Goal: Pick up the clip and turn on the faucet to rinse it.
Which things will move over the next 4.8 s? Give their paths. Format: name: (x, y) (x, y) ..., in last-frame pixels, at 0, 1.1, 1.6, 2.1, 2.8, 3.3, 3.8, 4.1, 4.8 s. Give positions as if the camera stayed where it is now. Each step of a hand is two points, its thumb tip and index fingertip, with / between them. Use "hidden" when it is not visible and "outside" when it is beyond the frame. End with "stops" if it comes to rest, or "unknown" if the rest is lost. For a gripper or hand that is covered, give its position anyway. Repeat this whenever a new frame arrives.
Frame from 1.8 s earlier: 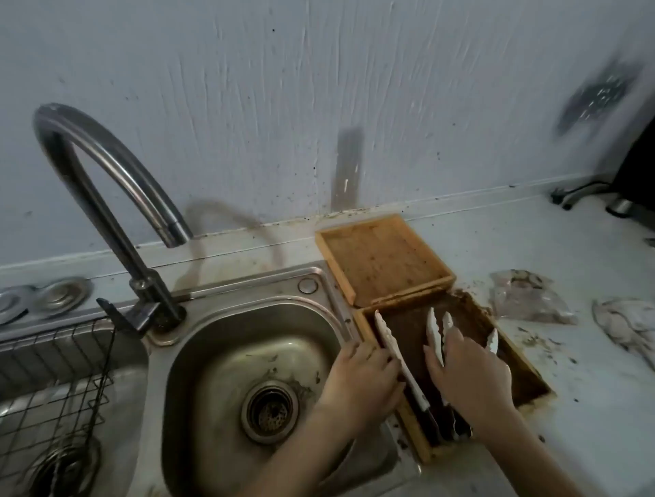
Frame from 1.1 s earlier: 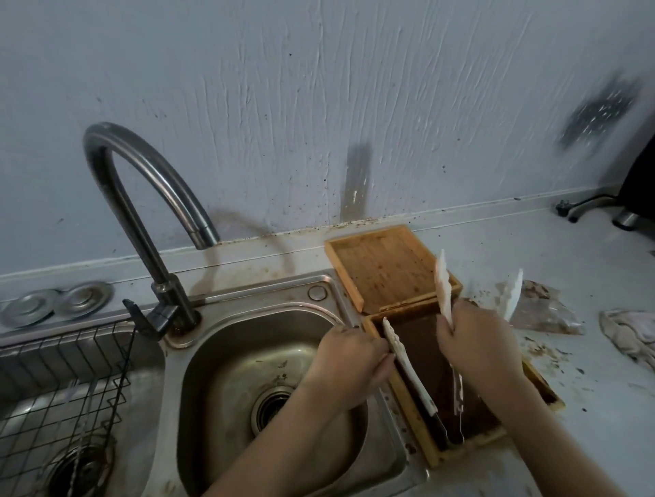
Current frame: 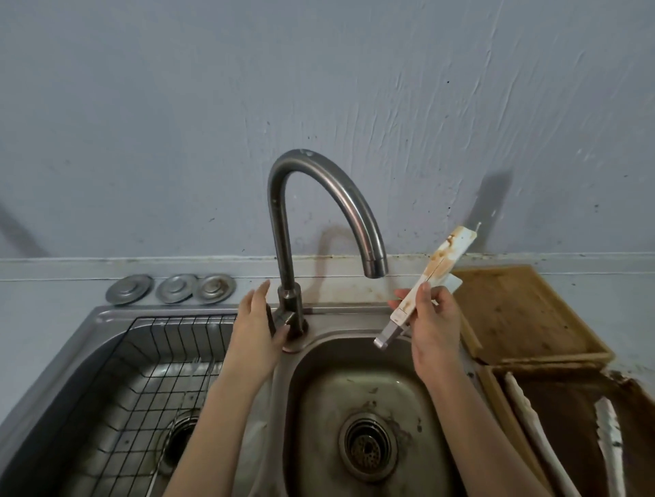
white tongs: (428, 284) (436, 293) (416, 297) (405, 309) (382, 311) (382, 317) (369, 305) (359, 332) (371, 349)
left hand: (286, 327)/(270, 286) (261, 337)/(266, 325) (376, 354)/(379, 357) (358, 354)/(370, 374) (337, 374)/(347, 388) (354, 390)/(369, 402) (349, 363)/(357, 356) (376, 362)/(358, 344) (368, 352)/(385, 358)
right hand: (424, 281)/(417, 277) (432, 289)/(426, 291) (406, 298)/(397, 302) (375, 333)/(375, 328) (350, 335)/(344, 336) (372, 335)/(351, 329) (380, 318)/(384, 347) (376, 343)/(377, 350) (392, 349)/(394, 364)

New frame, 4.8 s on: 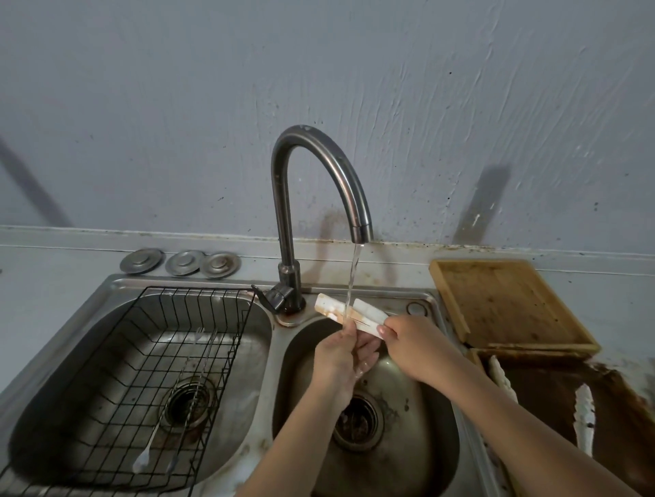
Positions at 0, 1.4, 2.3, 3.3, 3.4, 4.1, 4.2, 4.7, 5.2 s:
white tongs: (360, 321) (372, 338) (364, 333) (350, 336) (355, 336) (376, 348) (375, 348) (371, 332) (402, 329)
left hand: (357, 323)/(373, 330) (331, 325)/(346, 336) (366, 332)/(338, 324) (333, 318)/(321, 319) (335, 319)/(323, 318) (322, 333)/(333, 321) (325, 333)/(334, 320) (353, 317)/(330, 300) (345, 320)/(358, 323)
right hand: (379, 321)/(382, 337) (394, 339)/(406, 363) (380, 332)/(389, 348) (364, 332)/(370, 340) (374, 330)/(371, 328) (416, 331)/(416, 347) (417, 330)/(415, 347) (415, 331)/(412, 334) (440, 337)/(440, 331)

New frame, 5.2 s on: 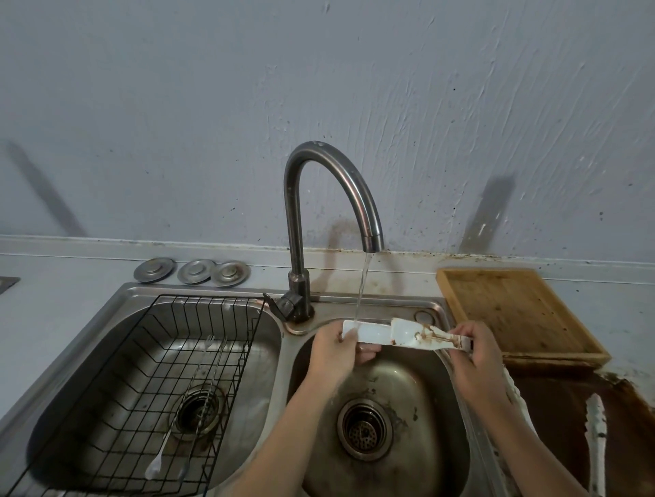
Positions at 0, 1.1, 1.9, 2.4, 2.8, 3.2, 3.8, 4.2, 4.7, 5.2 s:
white tongs: (411, 336) (369, 338) (368, 319) (374, 321) (390, 321) (386, 325) (408, 327) (363, 301) (348, 316) (342, 316)
left hand: (355, 327)/(368, 331) (349, 320)/(333, 311) (373, 340)/(368, 331) (348, 327)/(350, 330) (351, 331)/(351, 332) (352, 350)/(360, 332) (330, 308)/(318, 297) (361, 304)/(375, 306) (349, 321)/(362, 320) (354, 330)/(368, 327)
right hand: (449, 345)/(449, 339) (394, 339)/(392, 341) (378, 327)/(366, 337) (356, 331)/(358, 349) (366, 342)/(363, 353) (361, 345)/(357, 360) (392, 360)/(402, 358) (364, 342)/(359, 334) (358, 346)/(356, 336) (354, 322)/(358, 339)

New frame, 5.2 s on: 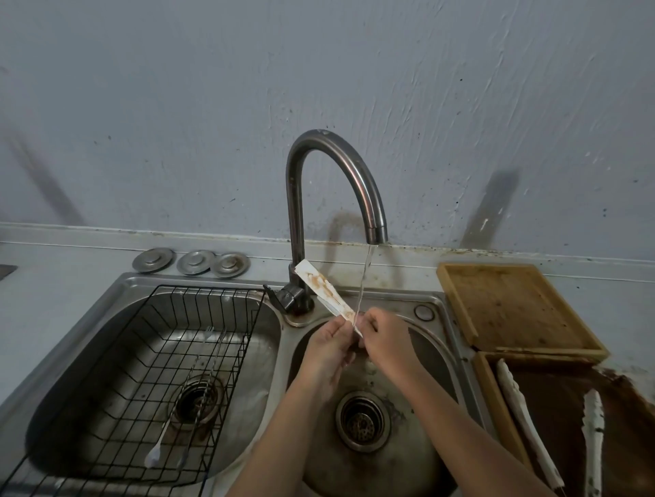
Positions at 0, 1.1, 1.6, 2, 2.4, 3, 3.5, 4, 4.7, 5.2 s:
white tongs: (343, 308) (342, 324) (354, 334) (367, 342) (377, 346) (392, 346) (391, 344) (388, 341) (382, 346) (382, 335)
left hand: (355, 323)/(368, 321) (358, 337)/(356, 328) (363, 332)/(368, 338) (333, 323)/(348, 330) (325, 318)/(339, 328) (358, 328)/(360, 328) (361, 321)/(357, 331) (325, 313)/(342, 313) (357, 321)/(340, 301) (322, 311)/(333, 307)
right hand: (355, 315)/(359, 332) (366, 336)/(363, 348) (387, 347)/(383, 355) (405, 352)/(406, 368) (425, 353)/(418, 365) (426, 354)/(423, 371) (433, 354)/(426, 364) (440, 383)/(420, 350) (414, 331)/(417, 335) (416, 327)/(416, 330)

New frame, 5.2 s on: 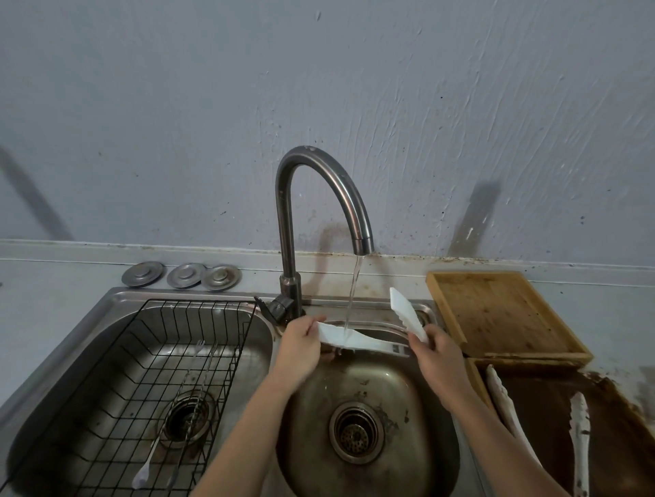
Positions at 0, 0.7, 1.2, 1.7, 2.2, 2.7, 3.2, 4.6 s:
white tongs: (372, 344) (368, 368) (373, 340) (364, 349) (364, 350) (366, 357) (360, 344) (346, 331)
left hand: (313, 321)/(324, 317) (320, 335)/(333, 326) (353, 344)/(353, 333) (348, 325)/(357, 313) (345, 299)/(353, 308) (356, 313)/(350, 305) (327, 348)/(346, 352) (273, 313)/(276, 336)
right hand: (405, 335)/(406, 338) (386, 359)/(388, 370) (367, 355)/(370, 365) (379, 339)/(372, 386) (372, 348)/(376, 386) (378, 359)/(380, 394) (373, 333)/(370, 313) (359, 324)/(352, 358)

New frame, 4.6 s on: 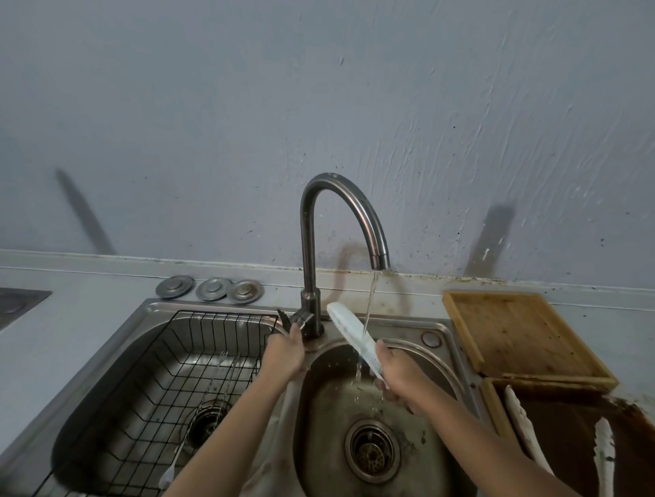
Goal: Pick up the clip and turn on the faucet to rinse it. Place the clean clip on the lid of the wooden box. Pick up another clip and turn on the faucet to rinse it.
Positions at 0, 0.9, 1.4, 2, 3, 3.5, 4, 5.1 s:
white tongs: (363, 344) (380, 327) (374, 398) (384, 431) (504, 335) (486, 338) stops
white tongs: (535, 449) (535, 449) (535, 449) (535, 449) (535, 449) (535, 449) (541, 449) (414, 327)
left hand: (294, 325)/(296, 348) (298, 312)/(286, 306) (298, 313)/(284, 306) (300, 320)/(287, 308) (476, 403)/(504, 397) (473, 407)/(504, 402) (472, 414)/(510, 396) (307, 310)/(306, 279)
right hand: (376, 338)/(368, 371) (392, 340)/(393, 364) (383, 393)/(391, 404) (396, 416)/(404, 424) (516, 337)/(524, 332) (537, 347)/(543, 333) (527, 450)/(543, 468) (418, 318)/(414, 314)

